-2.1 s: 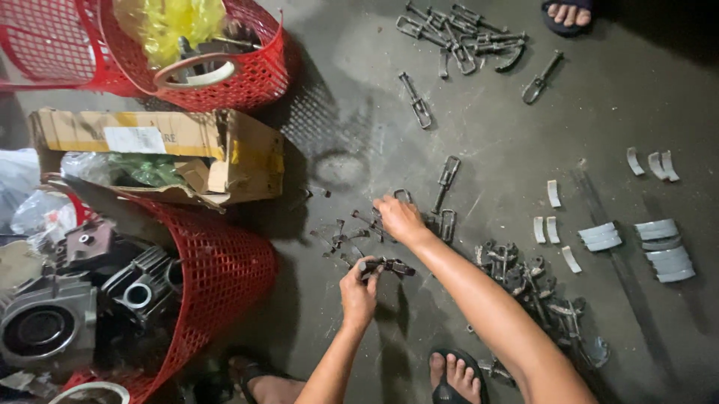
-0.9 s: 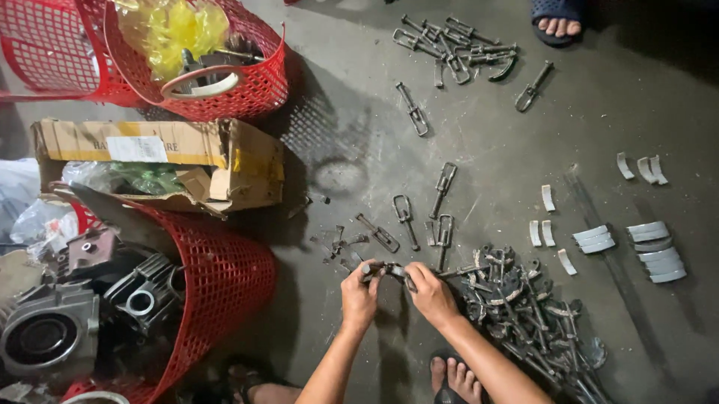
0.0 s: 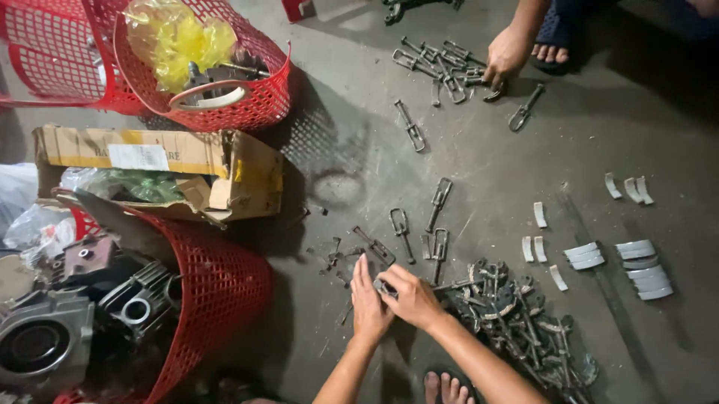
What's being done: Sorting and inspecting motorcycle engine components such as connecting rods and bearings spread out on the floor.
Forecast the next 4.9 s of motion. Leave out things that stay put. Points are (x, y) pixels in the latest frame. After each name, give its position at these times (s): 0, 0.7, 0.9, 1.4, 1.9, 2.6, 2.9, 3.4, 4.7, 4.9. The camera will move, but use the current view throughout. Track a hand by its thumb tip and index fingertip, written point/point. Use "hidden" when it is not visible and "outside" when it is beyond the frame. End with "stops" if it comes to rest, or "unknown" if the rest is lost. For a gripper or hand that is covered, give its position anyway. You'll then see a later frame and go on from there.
metal screw clamp with curved shoe: (384, 287) (401, 285) (391, 310) outside outside outside outside outside outside outside
left hand: (387, 295)/(364, 258) (396, 284)/(386, 266) (387, 304)/(376, 282) outside outside outside outside outside outside outside
right hand: (381, 293)/(382, 277) (409, 308)/(413, 296) (414, 348)/(421, 325) (376, 394)/(385, 388) outside outside outside outside outside outside

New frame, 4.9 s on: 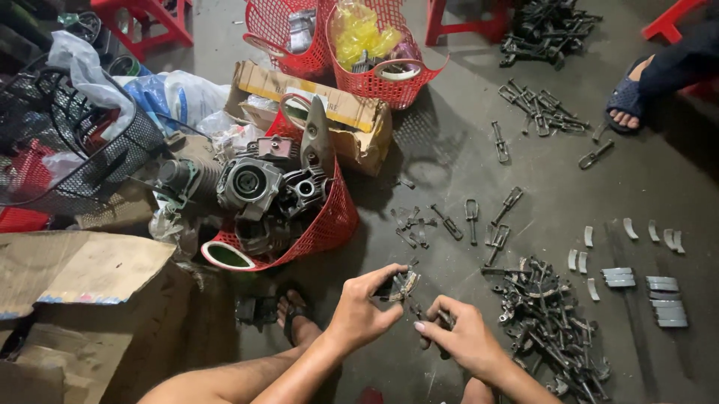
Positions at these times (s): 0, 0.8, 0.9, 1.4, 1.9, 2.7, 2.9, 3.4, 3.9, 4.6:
metal screw clamp with curved shoe: (408, 294) (404, 290) (404, 290) (403, 290) (404, 292) (414, 303) stops
left hand: (396, 303)/(402, 265) (391, 301)/(396, 260) (391, 301)/(396, 260) (391, 299)/(395, 262) (391, 299)/(395, 265) (403, 318)/(407, 282) stops
right hand: (419, 326)/(429, 328) (419, 323)/(429, 317) (422, 318)/(428, 321) (419, 323)/(426, 319) (426, 314)/(421, 321) (421, 298)/(419, 296) stops

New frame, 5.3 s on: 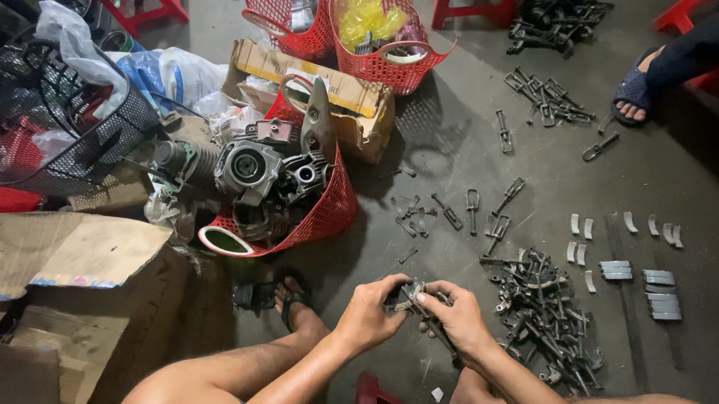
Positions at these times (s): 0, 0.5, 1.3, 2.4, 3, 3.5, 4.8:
metal screw clamp with curved shoe: (417, 301) (402, 283) (398, 278) (397, 277) (394, 273) (397, 274) (408, 277)
dark metal socket wrench: hidden (444, 308) (443, 314) (447, 324) (441, 310) (445, 331) (457, 334)
left hand: (404, 310)/(409, 281) (392, 293)/(395, 261) (388, 285)/(387, 254) (387, 287)/(388, 255) (382, 281)/(379, 255) (388, 284)/(383, 252) (379, 286)/(380, 269)
right hand: (420, 296)/(417, 295) (422, 312)/(423, 307) (425, 303)/(427, 301) (423, 301)/(421, 305) (427, 301)/(437, 299) (436, 293)/(441, 318) (454, 296)/(455, 322)

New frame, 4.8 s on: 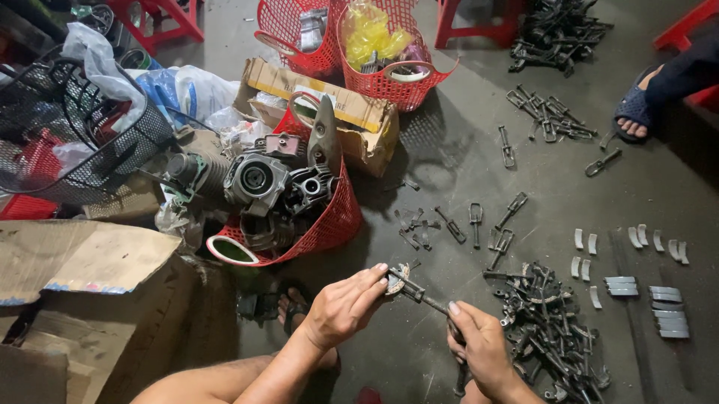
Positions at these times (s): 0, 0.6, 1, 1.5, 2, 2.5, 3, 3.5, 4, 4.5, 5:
metal screw clamp with curved shoe: (409, 287) (395, 300) (387, 289) (396, 294) (409, 322) (407, 310) (400, 296) (399, 289) (390, 270) (395, 287) (410, 282)
dark metal socket wrench: (458, 346) (447, 324) (463, 327) (459, 310) (451, 330) (454, 321) (459, 307) (457, 302) (450, 292) (457, 302) (475, 303)
left hand: (381, 295)/(382, 279) (396, 309)/(391, 280) (382, 292)/(379, 267) (390, 300)/(389, 281) (406, 334)/(419, 326) (409, 324)/(410, 313) (396, 300)/(395, 286) (390, 292)/(385, 266) (378, 278)/(378, 244) (368, 314)/(383, 256) (365, 295)/(362, 232)
right hand: (455, 308)/(456, 333) (433, 317)/(441, 322) (464, 273)/(452, 291) (434, 304)/(454, 294) (428, 324)/(449, 318) (442, 310)/(450, 302) (453, 286)/(448, 299) (452, 284)/(439, 300) (430, 289)/(430, 289) (444, 290)/(433, 304) (449, 301)/(446, 293)

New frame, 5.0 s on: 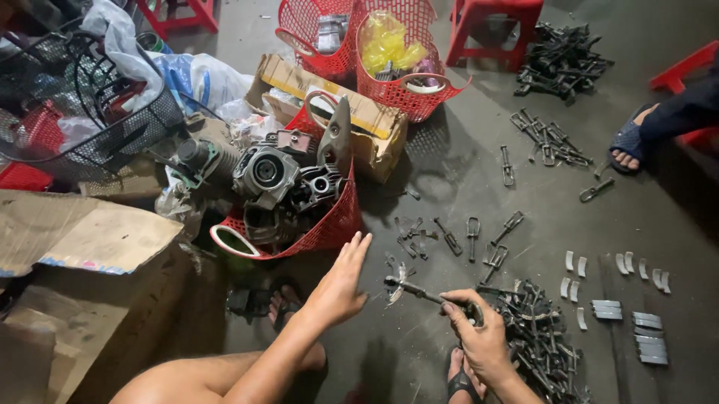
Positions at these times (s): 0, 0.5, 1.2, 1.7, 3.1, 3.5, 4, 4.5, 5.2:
metal screw clamp with curved shoe: (409, 287) (430, 284) (507, 343) hidden hidden hidden hidden hidden hidden
dark metal socket wrench: (472, 313) (501, 298) (543, 361) (611, 331) (640, 337) (622, 339) (469, 295) (455, 288) (596, 337)
curved gray clutch shoe: hidden hidden (620, 311) (620, 311) (623, 325) (613, 309) (472, 277) (458, 271) (470, 268)
left hand: (365, 296)/(368, 233) (372, 307)/(385, 257) unknown
right hand: (446, 309)/(444, 301) (475, 295)/(472, 287) (528, 353)/(538, 351) (599, 322)/(609, 334) (633, 339)/(642, 326) (608, 336)/(617, 329) (464, 299)/(476, 291) (455, 293)/(462, 286) (582, 331)/(596, 335)

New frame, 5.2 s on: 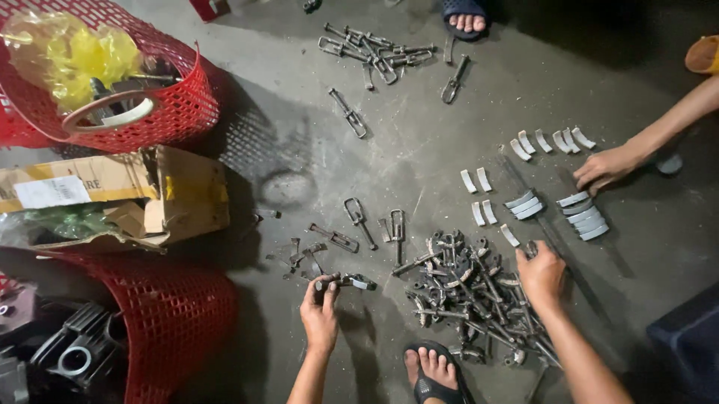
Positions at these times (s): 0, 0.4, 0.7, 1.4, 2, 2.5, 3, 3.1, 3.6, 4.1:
dark metal socket wrench: (530, 249) (525, 250) (529, 249) (385, 324) (376, 319) (372, 285) (368, 251) (367, 243) (390, 300) (377, 298)
curved gray clutch shoe: (361, 283) (362, 285) (359, 287) (354, 286) (344, 282) (350, 288) stops
small curved pale lining: (509, 236) (509, 238) (510, 235) (355, 294) hidden hidden hidden hidden hidden hidden
right hand: (515, 251)/(530, 245) (510, 248)/(522, 242) (508, 248)/(521, 242) (365, 299)/(367, 304) (360, 285)/(369, 292) (338, 242)/(336, 235) (344, 240)/(346, 236) (356, 252)/(365, 250) (382, 301)/(388, 293) (375, 301)/(377, 288)

